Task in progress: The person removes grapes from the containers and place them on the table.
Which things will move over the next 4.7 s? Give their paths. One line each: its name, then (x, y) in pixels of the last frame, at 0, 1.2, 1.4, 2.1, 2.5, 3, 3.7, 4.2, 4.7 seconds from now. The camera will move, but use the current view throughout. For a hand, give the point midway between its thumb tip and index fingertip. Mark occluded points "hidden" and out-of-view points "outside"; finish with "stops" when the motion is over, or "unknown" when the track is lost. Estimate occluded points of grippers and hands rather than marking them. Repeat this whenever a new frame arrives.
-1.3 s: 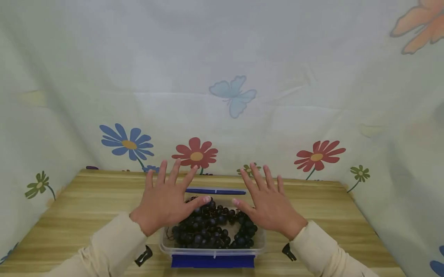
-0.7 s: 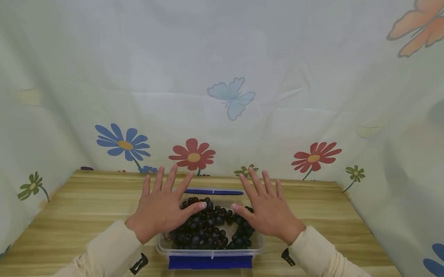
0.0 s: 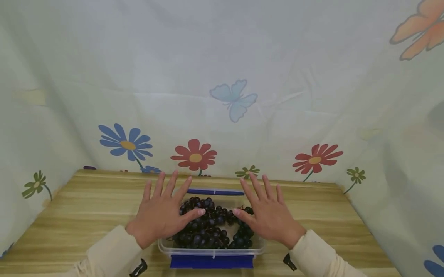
left hand: (194, 192) (187, 198) (187, 199) (184, 202) (182, 200) (180, 198) stops

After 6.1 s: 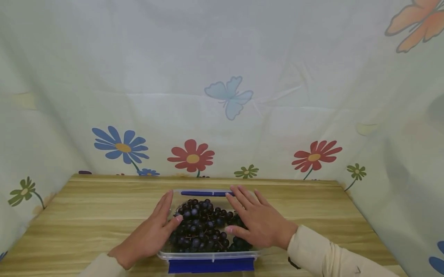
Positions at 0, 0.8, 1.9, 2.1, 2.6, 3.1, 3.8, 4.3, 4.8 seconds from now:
bunch of dark purple grapes: (203, 211) (203, 211) (203, 211) (203, 211) (203, 211) (203, 211) (203, 211) (186, 210) (187, 210)

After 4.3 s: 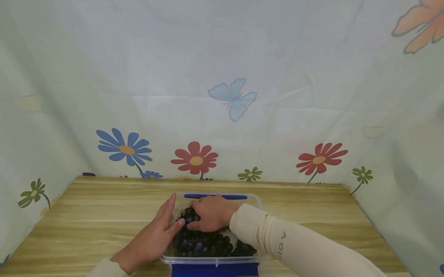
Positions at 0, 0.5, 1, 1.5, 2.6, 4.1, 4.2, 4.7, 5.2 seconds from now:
bunch of dark purple grapes: (191, 215) (191, 215) (190, 219) (190, 222) (201, 212) (206, 230) (206, 229) (209, 223) (214, 220)
right hand: (186, 214) (185, 215) (186, 221) (191, 225) (197, 213) (199, 220) (199, 219) (203, 212) (206, 208)

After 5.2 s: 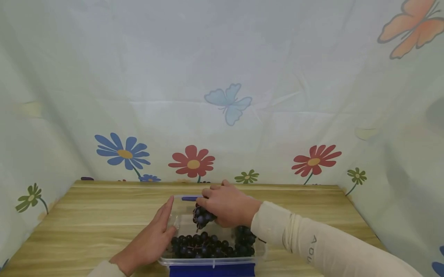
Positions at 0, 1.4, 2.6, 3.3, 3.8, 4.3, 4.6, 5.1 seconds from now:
bunch of dark purple grapes: (205, 215) (222, 209) (232, 201) (240, 196) (247, 189) (254, 183) (259, 180) (268, 177)
right hand: (203, 209) (220, 201) (229, 194) (237, 191) (244, 186) (251, 179) (255, 178) (263, 175)

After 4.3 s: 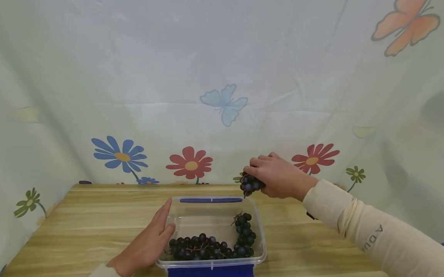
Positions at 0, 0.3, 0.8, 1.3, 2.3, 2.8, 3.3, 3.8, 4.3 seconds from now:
bunch of dark purple grapes: (252, 183) (256, 180) (265, 177) (270, 175) (270, 175) (277, 176) (283, 177) (288, 179) (292, 183)
right hand: (248, 180) (252, 178) (260, 175) (264, 173) (266, 173) (272, 175) (279, 176) (283, 178) (287, 182)

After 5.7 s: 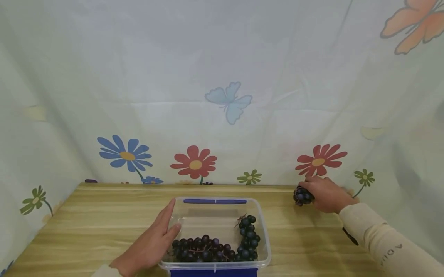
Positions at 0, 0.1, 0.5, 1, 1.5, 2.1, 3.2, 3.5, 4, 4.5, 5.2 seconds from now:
bunch of dark purple grapes: (304, 195) (303, 196) (302, 197) (299, 197) (295, 196) (292, 198) (286, 200) stops
right hand: (299, 192) (299, 193) (298, 192) (295, 194) (290, 194) (285, 196) (278, 199) stops

